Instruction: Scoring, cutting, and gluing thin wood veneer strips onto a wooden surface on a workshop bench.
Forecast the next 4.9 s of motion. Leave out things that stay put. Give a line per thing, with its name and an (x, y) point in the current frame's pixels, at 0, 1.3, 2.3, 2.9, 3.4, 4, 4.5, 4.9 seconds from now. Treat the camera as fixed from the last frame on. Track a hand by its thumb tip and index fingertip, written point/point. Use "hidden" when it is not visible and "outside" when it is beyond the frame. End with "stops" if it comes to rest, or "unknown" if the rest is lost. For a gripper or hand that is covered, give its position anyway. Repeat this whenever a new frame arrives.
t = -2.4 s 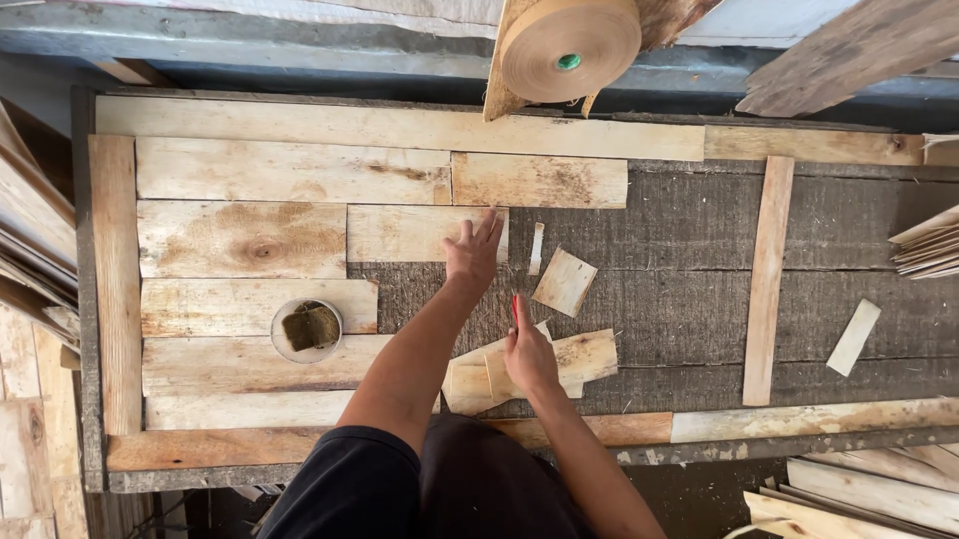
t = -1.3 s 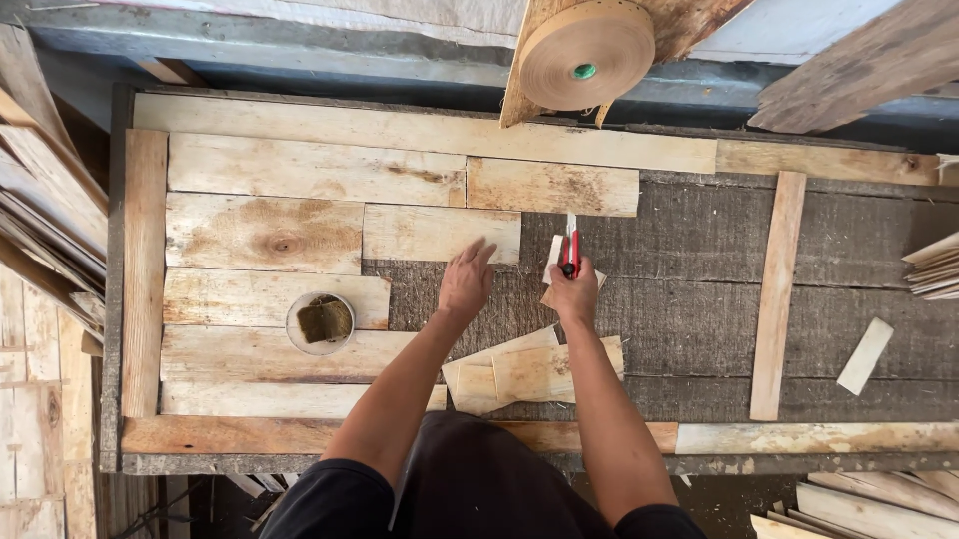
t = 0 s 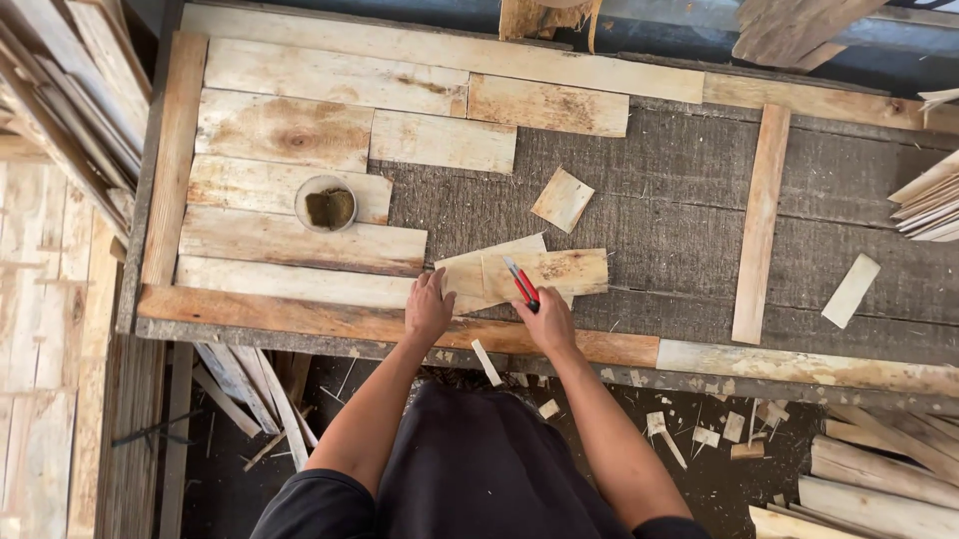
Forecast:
red utility knife: (523, 284) (609, 265) (622, 277) (594, 275) (598, 280) (585, 287) (603, 241) (592, 210)
brown-stained veneer strip: (548, 274) (541, 275) (523, 281) (520, 275) (510, 278) (496, 287) (471, 289) (471, 289)
narrow pale veneer strip: hidden hidden hidden hidden hidden (584, 300) (556, 300) (556, 300)
left hand: (452, 295)/(441, 268) (463, 296)/(445, 268) (471, 286)/(455, 286) (469, 283)/(451, 270) (456, 278)/(446, 279) (444, 277)/(435, 281) (409, 247)/(360, 225) (410, 268)/(377, 230)
right hand: (514, 302)/(532, 303) (595, 279)/(608, 270) (596, 287)/(597, 285) (576, 292)/(585, 291) (574, 290)/(579, 281) (561, 298)/(572, 295) (572, 246)/(583, 262) (552, 221)/(587, 225)

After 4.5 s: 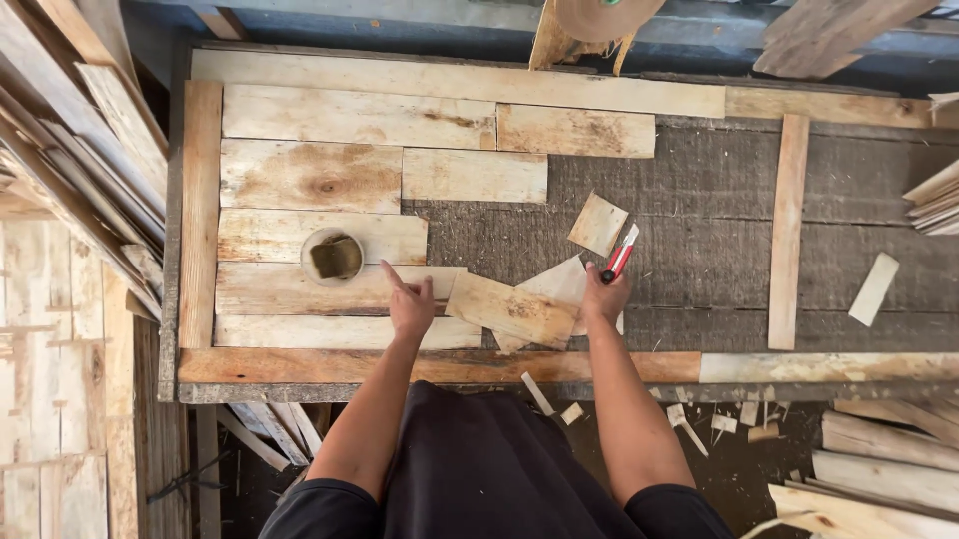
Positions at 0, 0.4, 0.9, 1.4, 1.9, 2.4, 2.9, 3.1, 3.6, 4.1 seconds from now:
red utility knife: (620, 255) (607, 225) (630, 248) (556, 257) (526, 263) (517, 254) (523, 250) (535, 251) (523, 254) (513, 258)
small square veneer piece: (598, 225) (589, 215) (576, 231) (489, 270) (462, 262) (456, 267) (468, 266) (475, 260) (478, 244) (480, 240)
left hand: (428, 280)/(375, 262) (429, 300)/(391, 264) (449, 280)/(434, 271) (486, 275)/(480, 287) (459, 274)/(458, 281) (445, 265)/(448, 260) (459, 254)/(450, 245) (470, 270)/(456, 247) (477, 281)/(482, 250) (478, 278)/(483, 249)
right hand: (590, 262)/(601, 276) (567, 238)/(603, 240) (590, 251)/(603, 256) (523, 275)/(535, 275) (493, 285)/(505, 282) (488, 283)/(497, 277) (494, 273)/(506, 275) (506, 268)/(514, 273) (511, 268)/(526, 269) (504, 273)/(526, 246)

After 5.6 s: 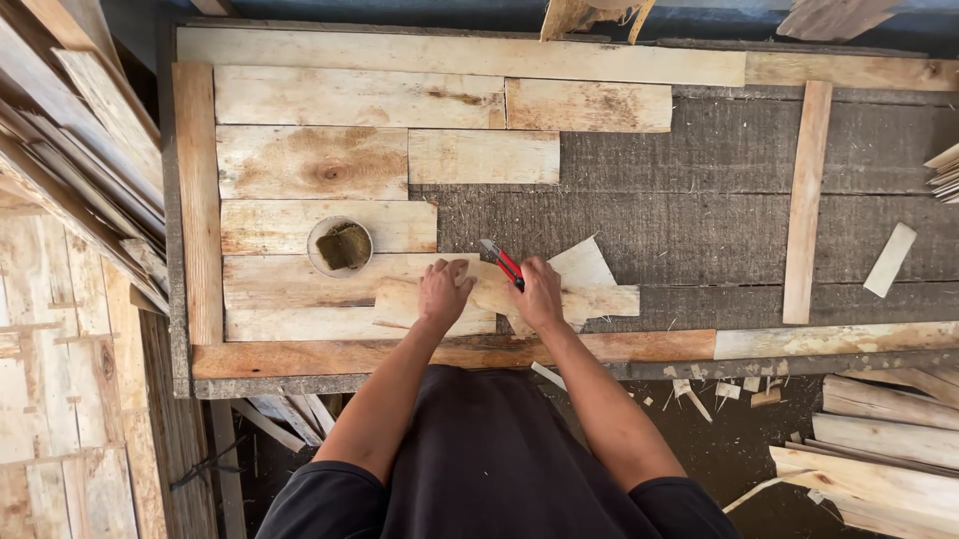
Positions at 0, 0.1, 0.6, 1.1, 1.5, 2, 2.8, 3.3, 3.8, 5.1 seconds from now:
red utility knife: (505, 264) (508, 263) (512, 253) (509, 255) (509, 253) (539, 232) (578, 236) (604, 235) (637, 264) (567, 244)
brown-stained veneer strip: (496, 292) (498, 292) (499, 292) (494, 294) (494, 294) (481, 272) (480, 254) (519, 278) (564, 305) (585, 305)
wide pale veneer strip: (577, 271) (577, 271) (577, 271) (577, 271) (577, 271) (577, 271) (577, 271) (577, 271) (549, 271) (530, 233)
left hand: (474, 280)/(464, 265) (477, 278)/(467, 271) (470, 276)/(465, 275) (462, 280)/(457, 278) (459, 278)/(451, 275) (434, 259)/(434, 260) (419, 247)/(424, 246) (447, 243)/(445, 244) (510, 294)/(502, 281) (482, 263)/(491, 252)
right hand: (504, 286)/(518, 272) (507, 284)/(521, 269) (509, 272)/(525, 267) (510, 275)/(523, 264) (507, 275)/(519, 258) (529, 250)/(549, 229) (551, 249)/(561, 238) (579, 249)/(583, 247) (615, 270)/(617, 268) (547, 261)/(553, 239)

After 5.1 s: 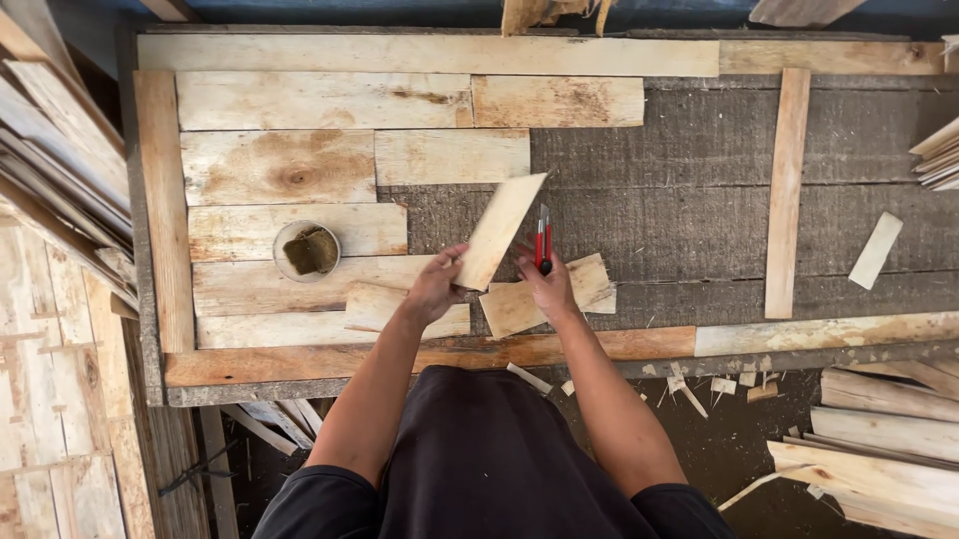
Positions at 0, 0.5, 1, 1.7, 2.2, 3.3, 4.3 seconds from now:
red utility knife: (542, 241) (535, 235) (537, 239) (536, 251) (554, 250) (563, 248) (537, 216)
wide pale veneer strip: (501, 231) (436, 265) (429, 287) (401, 265) (421, 310) (421, 270) (372, 211)
left hand: (460, 262)/(469, 250) (476, 286)/(489, 282) (453, 270)/(461, 270) (446, 265)/(446, 258) (454, 267)/(455, 250) (422, 252)/(429, 247) (393, 255)/(390, 230)
right hand: (522, 258)/(529, 236) (506, 248)/(519, 238) (510, 256)/(517, 255) (514, 267)/(517, 263) (537, 250)/(535, 242) (538, 259)/(544, 248) (513, 234)/(520, 225)

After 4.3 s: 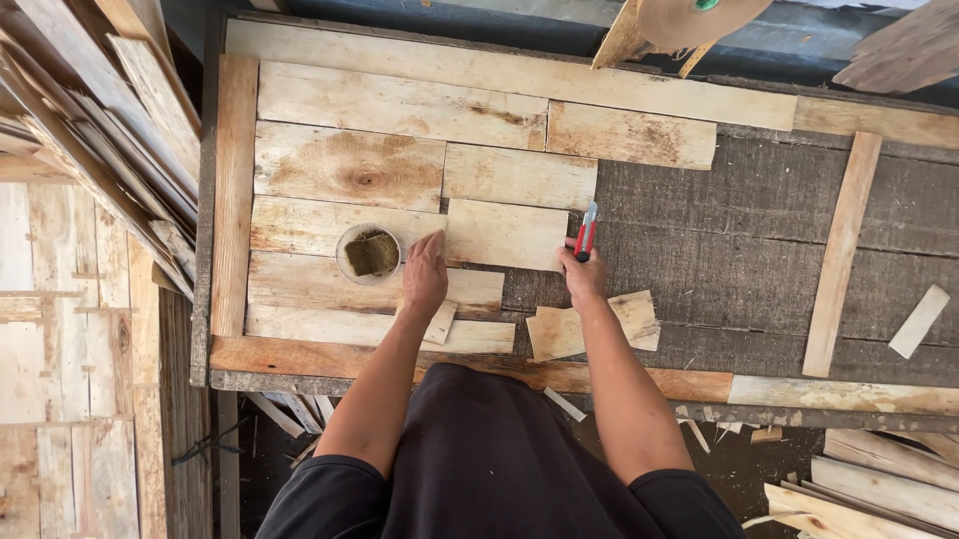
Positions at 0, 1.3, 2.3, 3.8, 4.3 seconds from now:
left hand: (439, 256)/(439, 231) (435, 254)/(444, 232) (433, 253)/(441, 232) (453, 265)/(470, 242) (459, 259)/(465, 236)
right hand: (558, 248)/(566, 241) (552, 250)/(560, 238) (549, 251)/(558, 237) (577, 258)/(584, 251) (575, 256)/(583, 249)

